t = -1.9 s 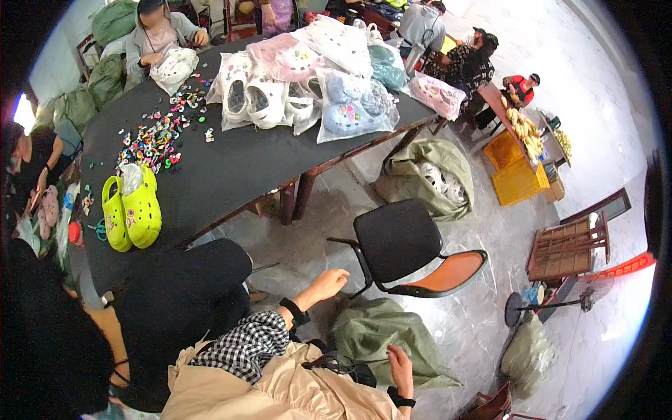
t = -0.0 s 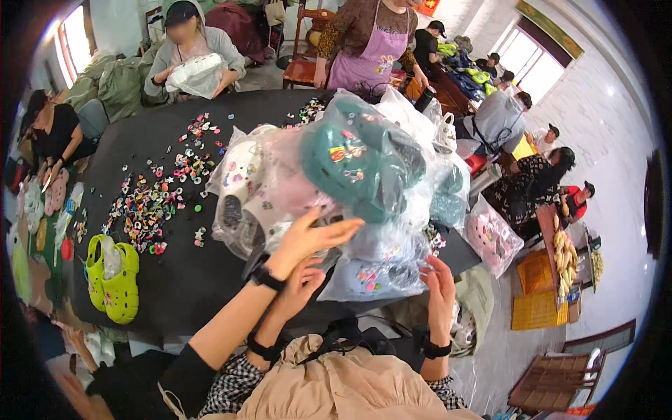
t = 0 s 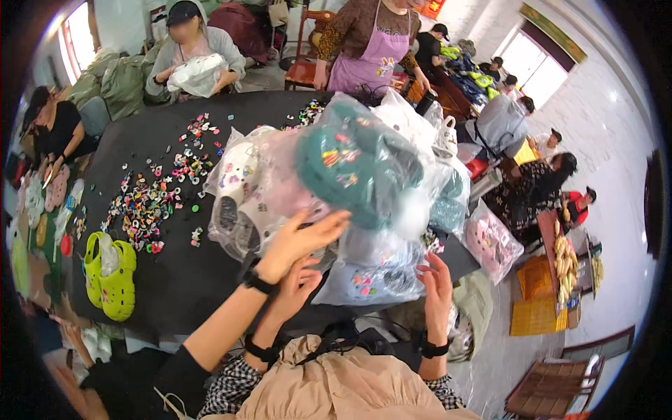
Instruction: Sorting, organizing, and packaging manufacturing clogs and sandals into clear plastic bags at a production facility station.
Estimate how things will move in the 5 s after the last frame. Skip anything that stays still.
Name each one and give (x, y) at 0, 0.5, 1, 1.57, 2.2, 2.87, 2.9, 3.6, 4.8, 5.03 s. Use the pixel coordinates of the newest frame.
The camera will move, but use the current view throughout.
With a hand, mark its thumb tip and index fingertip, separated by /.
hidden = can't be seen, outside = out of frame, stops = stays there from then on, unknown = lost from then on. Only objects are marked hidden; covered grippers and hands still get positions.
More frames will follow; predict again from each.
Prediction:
bagged teal clogs: (360, 163) (360, 163) (364, 145) (350, 140) (399, 122) (330, 116) (328, 118) (357, 103) stops
left hand: (319, 278)/(310, 252) (348, 228)/(305, 208) (356, 193)/(307, 169) (343, 175)/(304, 153) (405, 181)/(383, 132) (329, 222)/(326, 189) (331, 228)/(328, 193) (321, 233)/(327, 193) (370, 256)/(346, 228) (362, 262)/(337, 232)
right hand: (427, 273)/(431, 256) (412, 212)/(427, 174) (378, 179)/(392, 146) (373, 153)/(384, 130) (445, 130)/(447, 135) (359, 118)/(362, 113) (359, 125)/(362, 120) (413, 167)/(408, 152) (392, 269)/(394, 259) (387, 274)/(387, 262)

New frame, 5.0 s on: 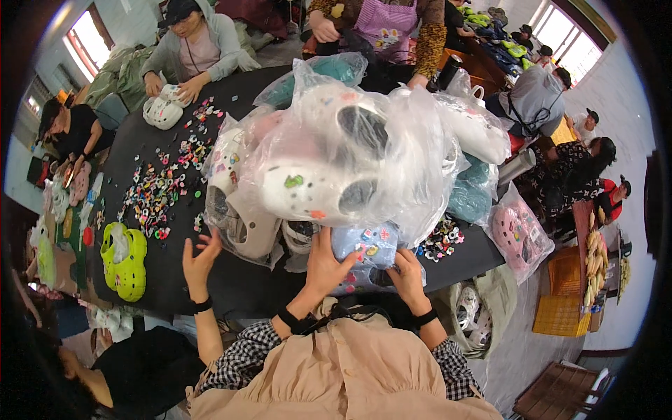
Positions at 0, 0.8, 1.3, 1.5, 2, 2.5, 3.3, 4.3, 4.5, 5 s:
pair of light blue clogs with charms: (365, 255) (351, 259) (352, 258) (351, 259) (330, 265) (271, 294) (281, 299) (278, 295) (278, 299) (277, 292)
clear plastic shoe bag: (365, 258) (352, 263) (352, 262) (353, 261) (336, 261) (280, 294) (284, 288) (282, 282) (273, 287) (223, 299)
left hand: (357, 256)/(331, 222) (333, 256)/(312, 226) (334, 258)/(310, 225) (338, 266)/(306, 227) (312, 291)/(277, 252) (234, 286)/(223, 274) (274, 319)/(249, 305) (247, 327)/(236, 309) (228, 316)/(234, 304) (166, 330)/(168, 323)
right hand: (390, 270)/(390, 257) (373, 259)/(383, 264) (374, 257)/(385, 263) (379, 265)/(391, 266) (375, 289)/(382, 284) (312, 287)/(304, 284) (327, 303)/(314, 287) (317, 298)/(312, 290) (317, 302)/(310, 295) (317, 285)/(308, 281)

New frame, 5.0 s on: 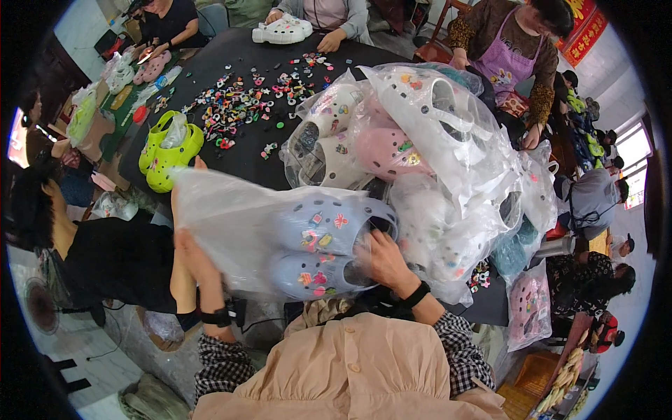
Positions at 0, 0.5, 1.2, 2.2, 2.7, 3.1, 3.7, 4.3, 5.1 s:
pair of light blue clogs with charms: (328, 247) (339, 245) (339, 235) stops
clear plastic shoe bag: (257, 231) (193, 245) (349, 279) (327, 275) (320, 260) (333, 252) (326, 250) (343, 229) (350, 241)
bagged white clogs with green and orange charms: (436, 231) (436, 231) (436, 231) (436, 231) (436, 231) (450, 242) (467, 255) (473, 331) (524, 347)
left hand: (184, 232)/(188, 227) (114, 256)/(109, 244) (319, 255)/(333, 249) (329, 265)/(346, 235) (330, 255)/(348, 237) (312, 224)/(330, 217) (321, 232)/(331, 227) (433, 248)/(447, 234) (387, 237)/(384, 236)
right hand: (361, 261)/(356, 252) (364, 262)/(359, 253) (339, 273)/(333, 260) (432, 297)/(469, 279) (429, 292)/(453, 285) (403, 276)/(432, 259) (432, 278)/(441, 270) (404, 229)/(405, 219) (480, 305)/(479, 296)

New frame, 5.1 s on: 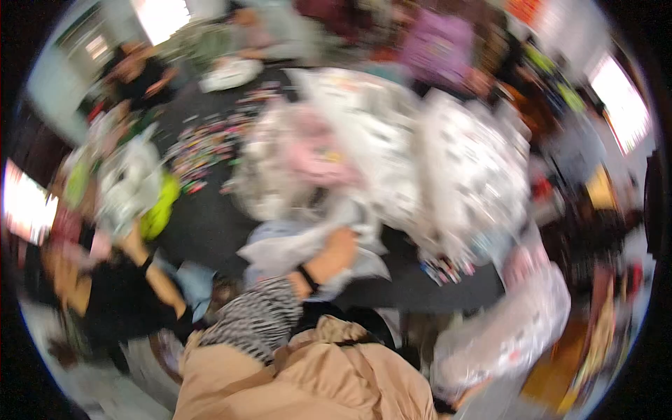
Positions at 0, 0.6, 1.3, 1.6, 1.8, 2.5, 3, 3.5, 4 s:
clear plastic shoe bag: (310, 252) (350, 268) stops
bagged white clogs with green and orange charms: (502, 331) (503, 415) outside (500, 411) (495, 406) (464, 391) (485, 366) (492, 373) (490, 371)
left hand: (352, 242)/(350, 242) (421, 304)/(433, 295) (428, 301)/(444, 296) (431, 311)/(439, 305) (448, 350)/(459, 343) (458, 349)/(459, 344) (433, 335)/(433, 333) (434, 315)/(432, 311) (448, 304)/(445, 296)
right hand: (465, 291)/(463, 282) outside outside outside outside/(467, 418) (443, 402)/(441, 408) (465, 378)/(466, 382) (475, 391)/(471, 397) (474, 392)/(474, 393)

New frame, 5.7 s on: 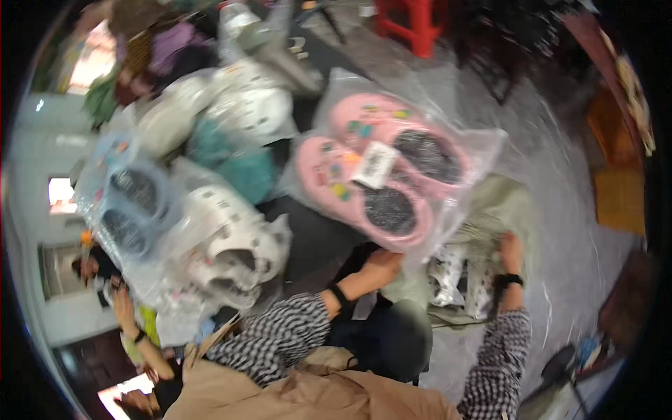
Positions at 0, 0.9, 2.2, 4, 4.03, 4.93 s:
bagged white clogs with colorful charms: (236, 247) (236, 247) (236, 247) (488, 345) (514, 349) (425, 257)
bagged light blue clogs: (128, 199) (128, 199) (443, 300) hidden hidden (459, 236)
left hand: (393, 268)/(401, 258) (392, 215)/(391, 188) (378, 244)/(389, 221) (393, 256)/(403, 232) (389, 253)/(399, 229) (405, 227)/(409, 213)
right hand: (502, 237)/(503, 236) (169, 241)/(148, 182) (471, 294)/(465, 287) (487, 381)/(504, 365) (494, 381)/(510, 366) (440, 277)/(450, 257)

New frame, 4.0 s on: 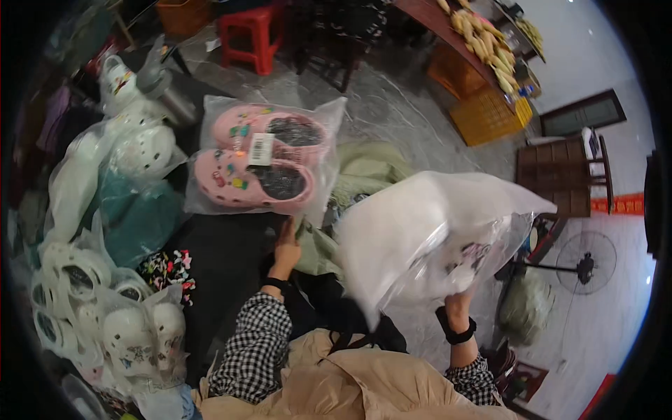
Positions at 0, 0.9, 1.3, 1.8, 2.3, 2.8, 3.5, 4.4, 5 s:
bagged white clogs with colorful charms: (441, 241) (325, 233) hidden hidden hidden hidden hidden hidden hidden
bagged white clogs with small charms: (49, 304) (49, 304) (49, 304) hidden (203, 232) (445, 245) (375, 192) (378, 210) (378, 210)
left hand: (294, 240)/(292, 216) (297, 212)/(295, 200) (289, 235)/(283, 215) (308, 231)/(300, 214) (293, 256)/(292, 241) (291, 235)/(294, 215) (267, 254)/(269, 243) (277, 258)/(276, 238) (261, 317)/(254, 300)
right hand: (445, 269)/(448, 254) (347, 241)/(346, 222) (220, 274)/(210, 267) (89, 317)/(60, 292) (491, 143)/(415, 126) (474, 247)/(458, 246) (411, 194)/(406, 187) (397, 205)/(398, 195) (347, 243)/(337, 233)

